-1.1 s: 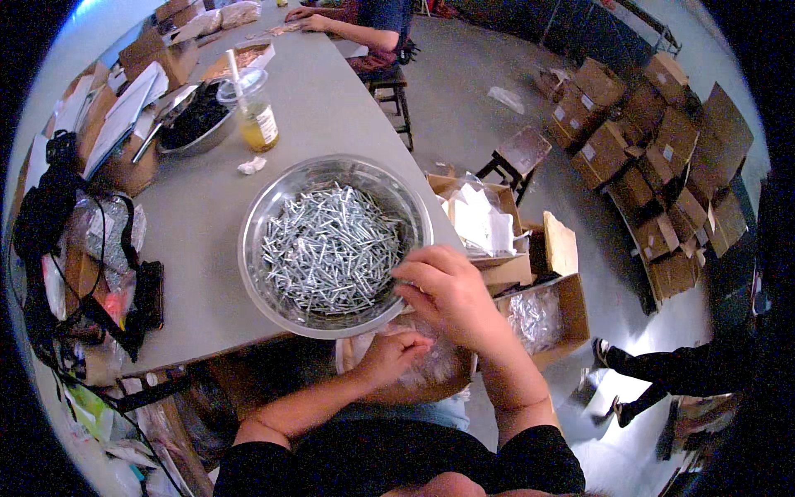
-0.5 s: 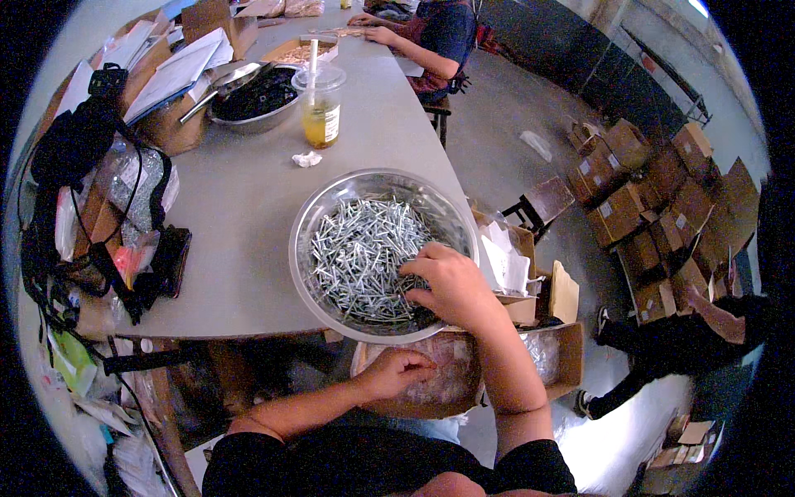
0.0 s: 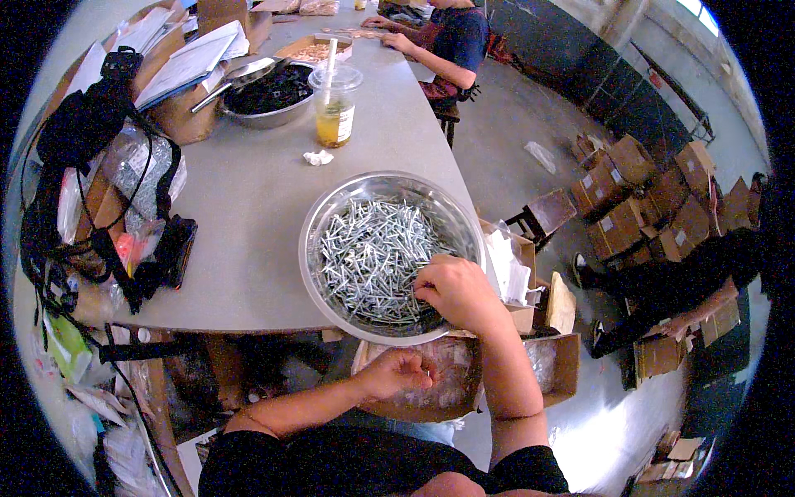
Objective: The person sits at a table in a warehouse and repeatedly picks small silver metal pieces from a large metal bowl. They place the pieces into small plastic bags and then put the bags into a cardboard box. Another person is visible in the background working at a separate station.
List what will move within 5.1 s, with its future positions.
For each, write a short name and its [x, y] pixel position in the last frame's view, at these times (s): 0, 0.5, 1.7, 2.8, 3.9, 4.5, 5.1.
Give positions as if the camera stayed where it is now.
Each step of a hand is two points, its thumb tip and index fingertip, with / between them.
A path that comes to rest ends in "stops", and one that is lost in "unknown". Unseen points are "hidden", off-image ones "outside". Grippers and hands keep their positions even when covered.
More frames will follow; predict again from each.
small clear plastic bag: [431, 376] [431, 374] [427, 384] [449, 391] [528, 357] hidden hidden
pinch of silver screws: [415, 290] [408, 298] [425, 375] hidden hidden hidden hidden
left hand: [429, 382]/[419, 383] [429, 379]/[425, 379] [441, 390]/[442, 372] [453, 404]/[450, 389] [451, 401]/[452, 396] [434, 385]/[439, 380] [429, 381]/[427, 376]
right hand: [420, 291]/[424, 287] [413, 301]/[413, 291] [433, 383]/[434, 375] [449, 398]/[450, 387] [523, 365]/[534, 352] [409, 308]/[408, 296] [390, 311]/[392, 299]

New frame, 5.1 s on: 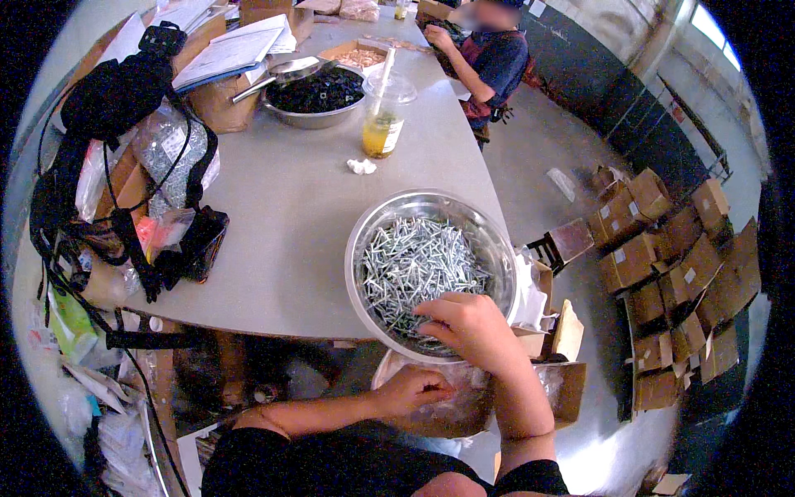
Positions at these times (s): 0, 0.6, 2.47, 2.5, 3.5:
small clear plastic bag: [448, 398] [452, 405] [465, 401] [465, 402] [512, 399]
left hand: [448, 397]/[446, 392] [448, 414]/[443, 408] [464, 397]/[465, 391] [464, 397]/[465, 391] [437, 393]/[437, 387]
right hand: [425, 328]/[428, 316] [436, 319]/[438, 313] [471, 404]/[478, 398] [471, 403]/[478, 398] [501, 394]/[509, 386]

